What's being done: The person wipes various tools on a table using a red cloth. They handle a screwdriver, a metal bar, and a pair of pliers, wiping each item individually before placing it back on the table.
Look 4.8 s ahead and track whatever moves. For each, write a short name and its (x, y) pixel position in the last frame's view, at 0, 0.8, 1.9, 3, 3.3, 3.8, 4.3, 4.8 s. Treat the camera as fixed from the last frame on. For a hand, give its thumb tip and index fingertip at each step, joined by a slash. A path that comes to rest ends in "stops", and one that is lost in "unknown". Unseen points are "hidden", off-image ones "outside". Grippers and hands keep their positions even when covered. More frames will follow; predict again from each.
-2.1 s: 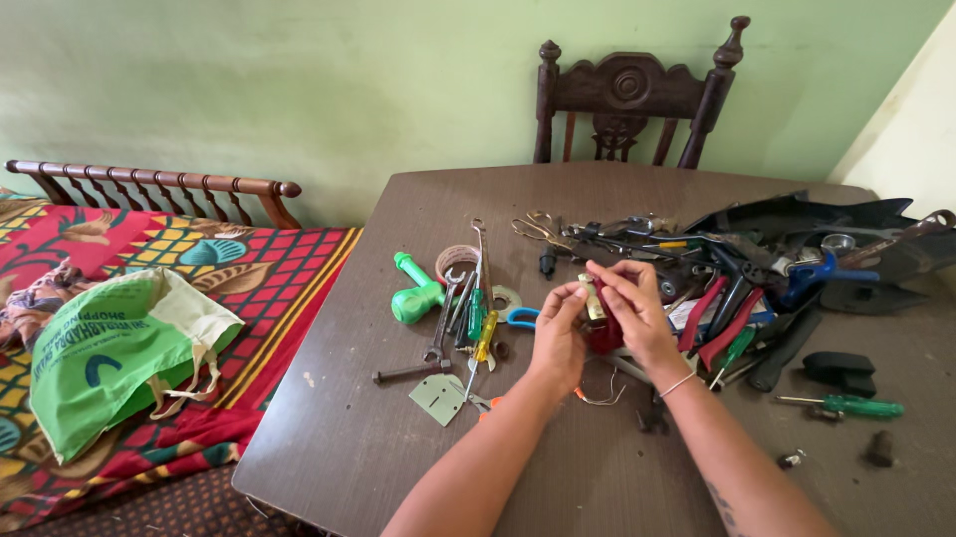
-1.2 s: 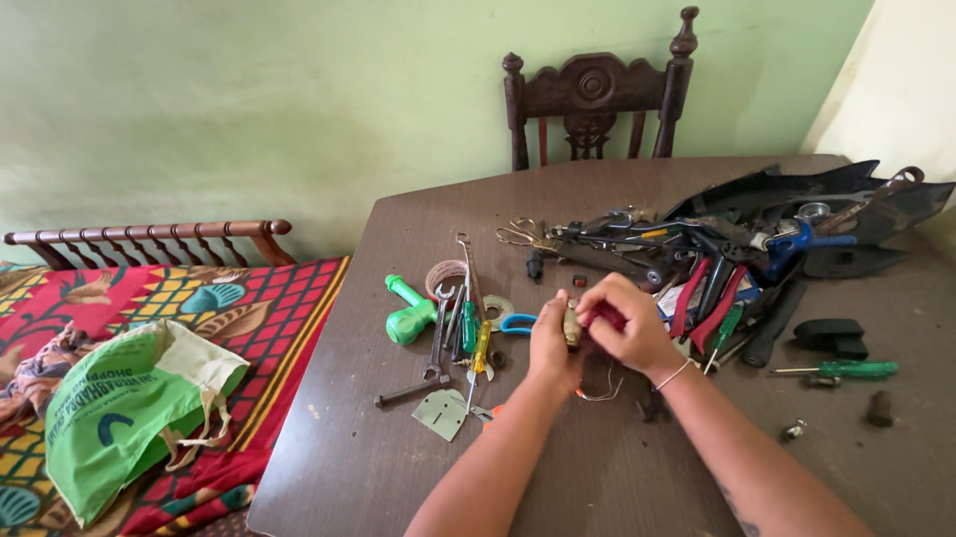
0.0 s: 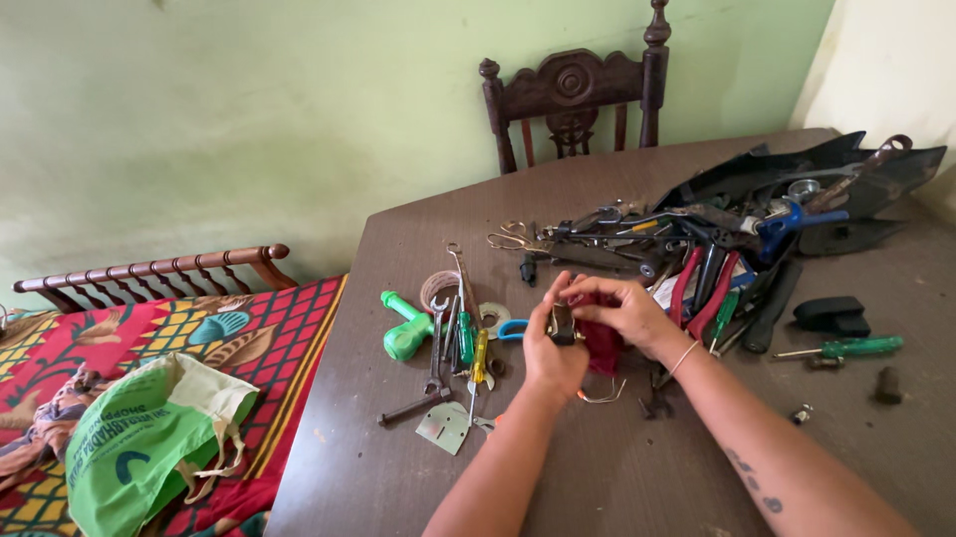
red cloth: (599, 340) (583, 336) (597, 340) (627, 299) (602, 315) (591, 304) (588, 309) (586, 320)
left hand: (548, 301)/(565, 276) (530, 290)/(556, 282) (538, 295)/(567, 286) (513, 285)/(547, 297) (534, 283)/(569, 284) (529, 283)/(568, 280) (534, 277)/(562, 278) (530, 277)/(553, 287)
right hand: (578, 314)/(568, 299) (554, 326)/(555, 309) (563, 324)/(562, 314) (655, 248)/(643, 247) (591, 276)/(595, 271) (560, 306)/(561, 280) (583, 292)/(569, 272) (572, 305)/(556, 279)

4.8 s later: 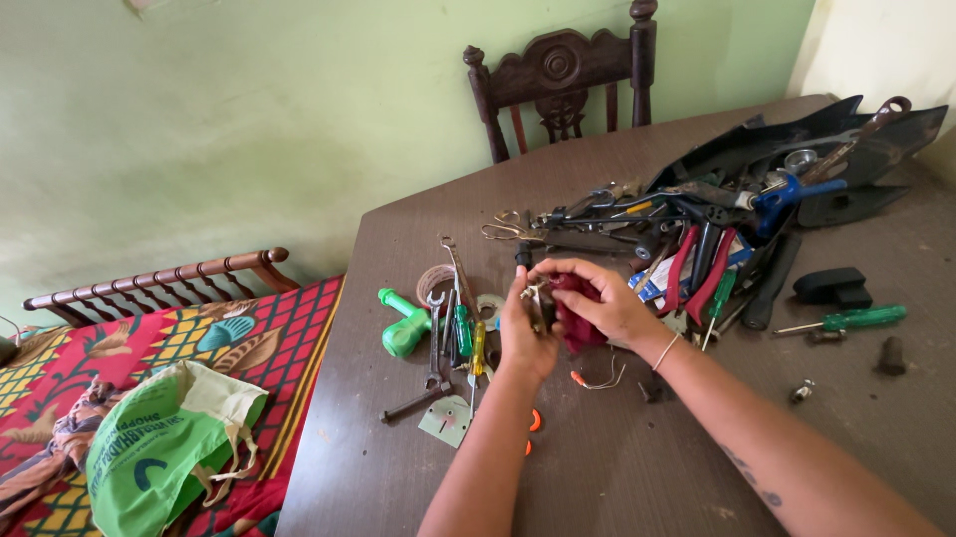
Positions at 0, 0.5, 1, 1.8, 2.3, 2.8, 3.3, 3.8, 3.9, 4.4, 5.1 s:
red cloth: (575, 310) (596, 291) (543, 299) (561, 311) (565, 305) (592, 280) (561, 294) (585, 286) (597, 277) (546, 314) (560, 314)
small brass metal latch piece: (538, 304) (552, 291) (517, 285) (530, 289) (532, 284) (533, 302) (543, 288) (554, 290) (547, 292) (534, 292) (515, 291)
left hand: (518, 270)/(541, 278) (520, 271)/(550, 254) (497, 275)/(515, 257) (508, 279)/(537, 268) (515, 281)/(535, 257) (519, 292)/(528, 275) (539, 287)/(545, 262) (542, 279)/(551, 278) (530, 278)/(543, 277) (514, 280)/(534, 277) (492, 275)/(520, 269)
right hand: (561, 296)/(543, 271) (592, 251)/(605, 236) (546, 326)/(518, 286) (540, 321)/(544, 291) (551, 308)/(552, 282) (581, 269)/(592, 249) (557, 299)/(544, 264) (577, 267)/(581, 249) (588, 260)/(606, 241) (534, 313)/(522, 278) (545, 296)/(557, 284)

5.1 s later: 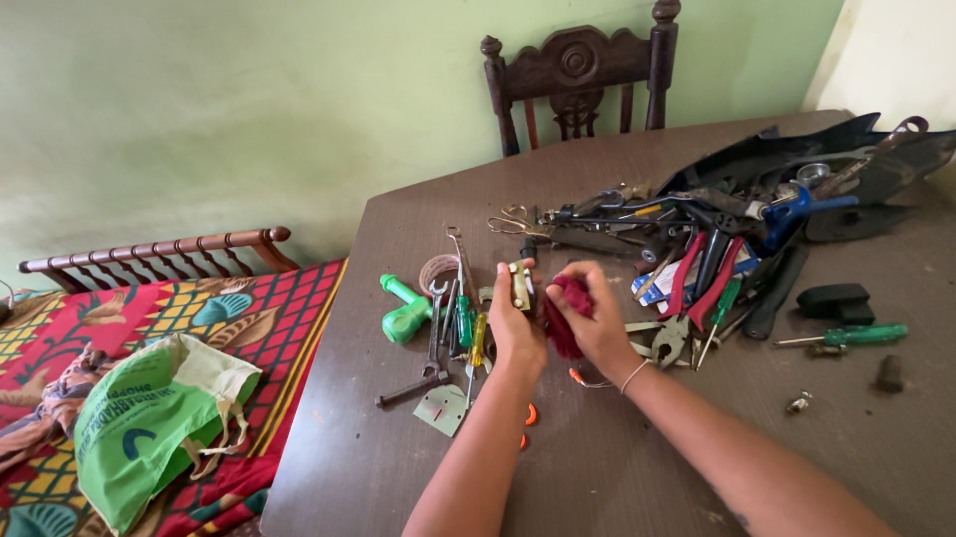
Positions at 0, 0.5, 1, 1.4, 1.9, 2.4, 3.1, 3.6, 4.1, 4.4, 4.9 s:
red cloth: (566, 312) (557, 317) (610, 283) (627, 273) (643, 268) (647, 265) (672, 261) (677, 255) (647, 263) (635, 264) (527, 306)
small brass metal latch piece: (521, 286) (529, 280) (456, 269) (430, 275) (433, 290) (436, 304) stops
red-handled pliers: (693, 294) (693, 294) (693, 294) (693, 294) (693, 294) (693, 294) (652, 334) (632, 296) (574, 285) (528, 322) (556, 357)
left hand: (498, 268)/(527, 265) (509, 268)/(532, 265) (471, 251)/(444, 245) (437, 271)/(422, 264) (440, 295)/(429, 286) (523, 284)/(515, 274) (665, 376)/(633, 335) (616, 317)/(596, 298) (516, 280)/(529, 278) (471, 285)/(501, 277) (520, 284)/(539, 268)
right hand: (552, 292)/(564, 281) (534, 312)/(544, 297) (622, 230)/(617, 251) (645, 220)/(642, 242) (665, 215)/(662, 240) (669, 214)/(664, 240) (702, 208)/(696, 227) (718, 203)/(711, 221) (676, 219)/(669, 233) (653, 211)/(665, 217) (523, 314)/(504, 290)

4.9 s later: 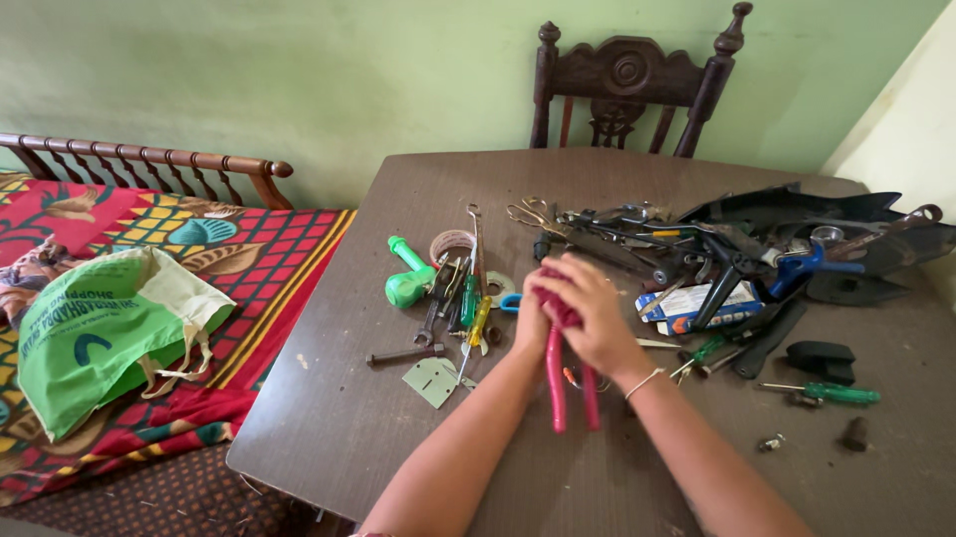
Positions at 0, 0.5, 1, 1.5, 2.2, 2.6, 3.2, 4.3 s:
red cloth: (557, 300) (646, 267) (655, 288) (656, 278) (672, 286) (609, 285) (654, 277) (639, 265)
red-handled pliers: (565, 355) (623, 356) (613, 345) (623, 360) (620, 335) (598, 335) (628, 350) (626, 305)
left hand: (542, 278)/(563, 266) (640, 343)/(645, 296) (616, 307)/(624, 299) (645, 326)/(647, 323) (615, 318)/(644, 306) (580, 288)/(610, 292) (624, 320)/(638, 320) (598, 300)/(616, 274)
right hand: (551, 306)/(539, 279) (633, 250)/(628, 249) (650, 256)/(629, 269) (651, 253)/(651, 263) (681, 256)/(670, 253) (597, 288)/(599, 262) (655, 274)/(646, 247) (627, 274)/(644, 245)

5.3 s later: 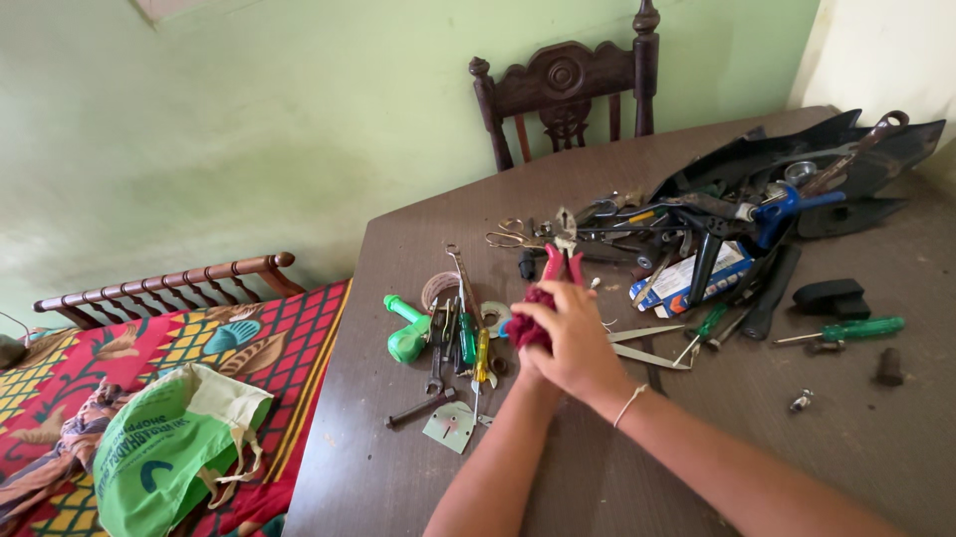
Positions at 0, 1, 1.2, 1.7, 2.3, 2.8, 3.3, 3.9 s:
red cloth: (527, 319) (567, 290) (576, 294) (579, 302) (585, 282) (585, 268) (613, 281) (664, 288)
red-handled pliers: (562, 265) (572, 323) (573, 296) (566, 302) (569, 309) (588, 326) (600, 340) (616, 336)
left hand: (541, 305)/(570, 281) (567, 298)/(562, 276) (577, 306)/(552, 264) (538, 289)/(551, 268) (543, 294)/(554, 274) (560, 297)/(576, 278) (607, 321)/(617, 292) (602, 329)/(627, 302)
right hand: (529, 340)/(518, 309) (578, 281)/(568, 260) (582, 282)/(574, 265) (585, 287)/(572, 262) (582, 297)/(569, 278) (574, 283)/(583, 241) (597, 262)/(603, 256) (653, 221)/(637, 241)

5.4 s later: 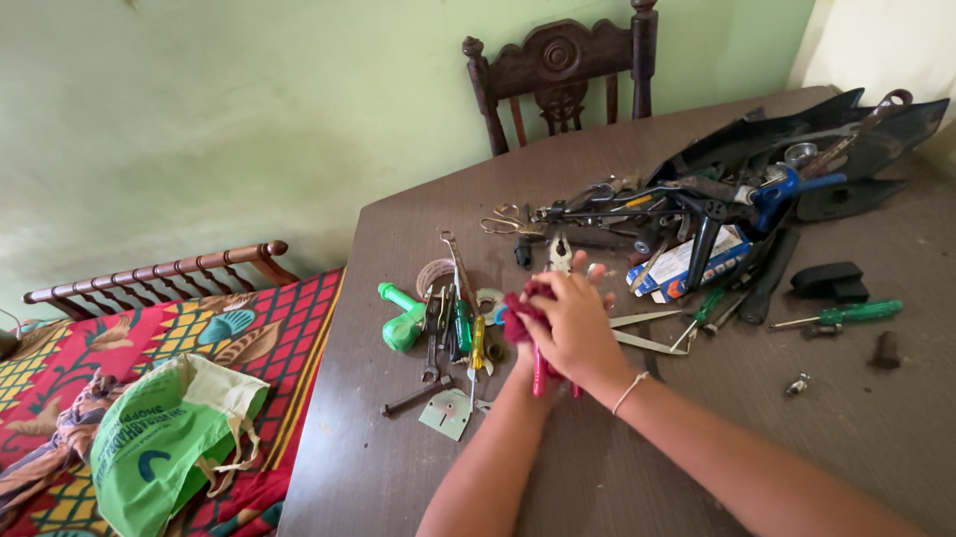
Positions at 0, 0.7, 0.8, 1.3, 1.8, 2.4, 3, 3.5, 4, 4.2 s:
red cloth: (523, 316) (518, 321) (506, 340) (555, 373) (576, 302) (495, 330) (549, 270) (582, 260) (560, 264) (531, 285)
red-handled pliers: (559, 283) (516, 281) (499, 287) (556, 284) (580, 336) (498, 286) (567, 335) (584, 305) (558, 301) (551, 302)
left hand: (529, 280)/(572, 257) (489, 273)/(520, 244) (469, 275)/(499, 244) (529, 275)/(570, 250) (560, 289)/(593, 275) (475, 276)/(484, 251) (517, 277)/(556, 260) (536, 279)/(544, 256) (519, 276)/(556, 260) (502, 274)/(549, 252)
right hand: (524, 317)/(527, 303) (504, 343)/(506, 295) (489, 370)/(486, 322) (515, 324)/(521, 319) (557, 269)/(566, 257) (496, 371)/(490, 323) (541, 296)/(554, 248) (573, 272)/(570, 256) (553, 266)/(561, 252) (534, 292)/(531, 275)

